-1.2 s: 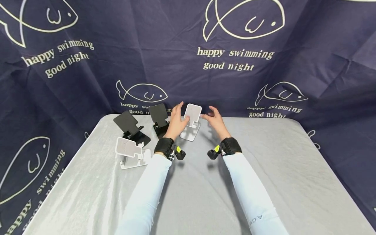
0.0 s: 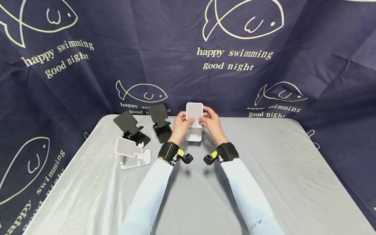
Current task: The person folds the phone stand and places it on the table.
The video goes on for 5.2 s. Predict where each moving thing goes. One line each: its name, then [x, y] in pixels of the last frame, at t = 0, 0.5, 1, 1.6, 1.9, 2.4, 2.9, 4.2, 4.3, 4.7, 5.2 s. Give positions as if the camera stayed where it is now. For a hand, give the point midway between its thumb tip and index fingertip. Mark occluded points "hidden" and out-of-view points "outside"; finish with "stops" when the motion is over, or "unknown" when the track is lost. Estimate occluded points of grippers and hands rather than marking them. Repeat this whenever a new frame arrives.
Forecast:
white phone stand: [194, 121] [203, 125] [206, 128] [204, 121] [204, 123] [203, 124] [204, 125] [203, 130] stops
left hand: [191, 116] [199, 120] [201, 122] [186, 116] [197, 119] [197, 121] [197, 122] [198, 125] stops
right hand: [199, 113] [209, 116] [212, 119] [212, 112] [211, 114] [210, 112] [210, 110] [199, 119] stops

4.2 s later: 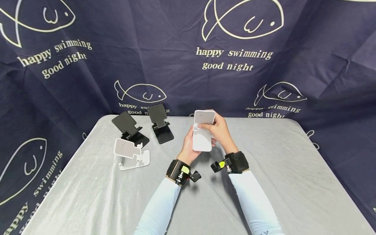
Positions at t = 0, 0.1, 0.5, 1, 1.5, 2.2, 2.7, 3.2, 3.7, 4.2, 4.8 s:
white phone stand: [203, 131] [203, 131] [202, 131] [201, 131] [201, 131] [200, 133] [199, 133] stops
right hand: [199, 120] [199, 119] [198, 119] [198, 119] [200, 113] [194, 112] [193, 119] [191, 126] [190, 138] [187, 144] [187, 144]

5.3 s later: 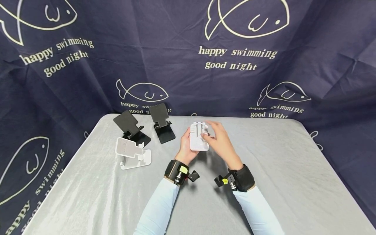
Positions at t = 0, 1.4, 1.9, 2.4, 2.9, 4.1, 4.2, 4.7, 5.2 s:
white phone stand: [199, 136] [207, 141] [227, 136] [240, 144] [241, 149] stops
left hand: [193, 126] [203, 140] [221, 136] [234, 146] [234, 152] [233, 153] [233, 151] [221, 137] [185, 121]
right hand: [202, 128] [212, 135] [230, 129] [244, 138] [245, 144] [246, 147] [247, 146] [237, 129] [205, 120]

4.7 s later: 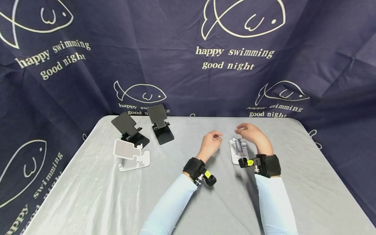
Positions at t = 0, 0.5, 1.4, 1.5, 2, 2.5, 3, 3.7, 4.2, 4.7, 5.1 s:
black phone stand: [160, 124] [160, 124] [160, 123] [160, 123] [161, 123] [170, 118] [195, 121] [201, 128] stops
left hand: [220, 137] [183, 122] [152, 118] [152, 118] [154, 118] [164, 113] [189, 115] [196, 121] [193, 119] [175, 121] [192, 122]
right hand: [235, 129] [203, 120] [166, 119] [165, 118] [163, 119] [174, 114] [198, 117] [204, 123] stops

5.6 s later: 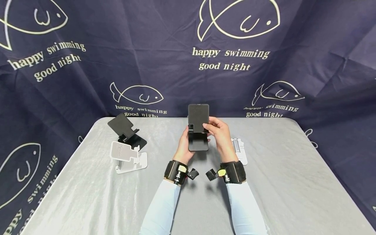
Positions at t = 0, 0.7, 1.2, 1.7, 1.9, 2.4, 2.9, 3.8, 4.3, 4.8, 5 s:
black phone stand: [198, 127] [197, 127] [200, 128] [199, 129] [198, 129] [198, 130] [199, 131] [199, 131] [198, 131] [198, 133] [198, 135]
right hand: [202, 122] [211, 105] [195, 116] [194, 119] [194, 119] [193, 119] [192, 119] [199, 99] [190, 114] [192, 117] [192, 118]

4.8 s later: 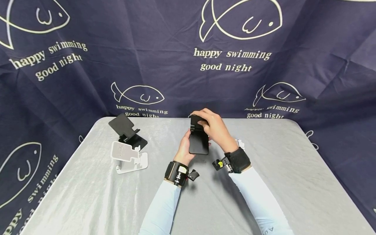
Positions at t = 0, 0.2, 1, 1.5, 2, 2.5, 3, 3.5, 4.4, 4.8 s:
black phone stand: [199, 134] [199, 135] [193, 139] [192, 138] [194, 138] [197, 138] [198, 138] [200, 138] [216, 146] [216, 152]
left hand: [193, 127] [193, 128] [186, 127] [184, 127] [189, 128] [190, 127] [189, 127] [195, 135] [210, 143] [210, 148]
right hand: [193, 117] [193, 119] [186, 137] [185, 144] [188, 143] [204, 124] [204, 131] [206, 130] [220, 139] [220, 144]

